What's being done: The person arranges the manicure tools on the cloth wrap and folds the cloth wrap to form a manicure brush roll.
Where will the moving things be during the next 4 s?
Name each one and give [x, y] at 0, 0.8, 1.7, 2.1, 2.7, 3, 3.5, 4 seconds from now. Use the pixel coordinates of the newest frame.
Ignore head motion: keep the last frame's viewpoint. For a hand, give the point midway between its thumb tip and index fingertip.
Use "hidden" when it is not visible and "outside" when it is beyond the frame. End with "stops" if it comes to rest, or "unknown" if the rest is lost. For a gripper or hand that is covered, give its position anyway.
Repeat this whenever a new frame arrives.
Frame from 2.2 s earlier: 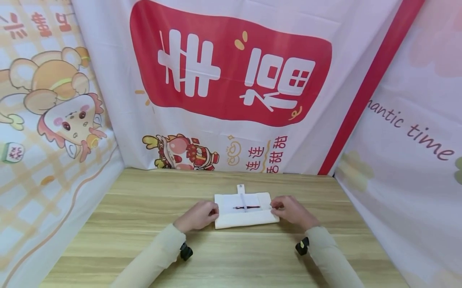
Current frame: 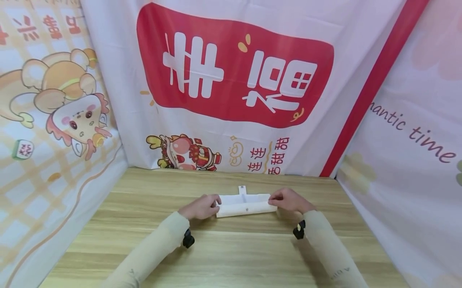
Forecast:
left hand: [217, 206] [226, 203] [234, 208] stops
right hand: [265, 201] [261, 199] [247, 188] [239, 189] [242, 187] [242, 191] [244, 198] [242, 201]

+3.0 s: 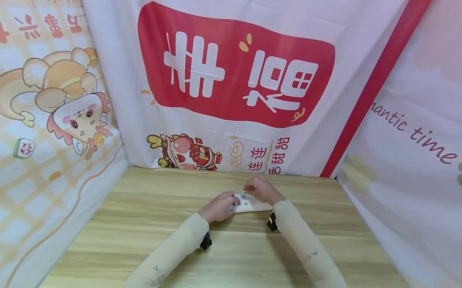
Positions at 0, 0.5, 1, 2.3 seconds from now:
right hand: [242, 191] [244, 198] [243, 201] [242, 207]

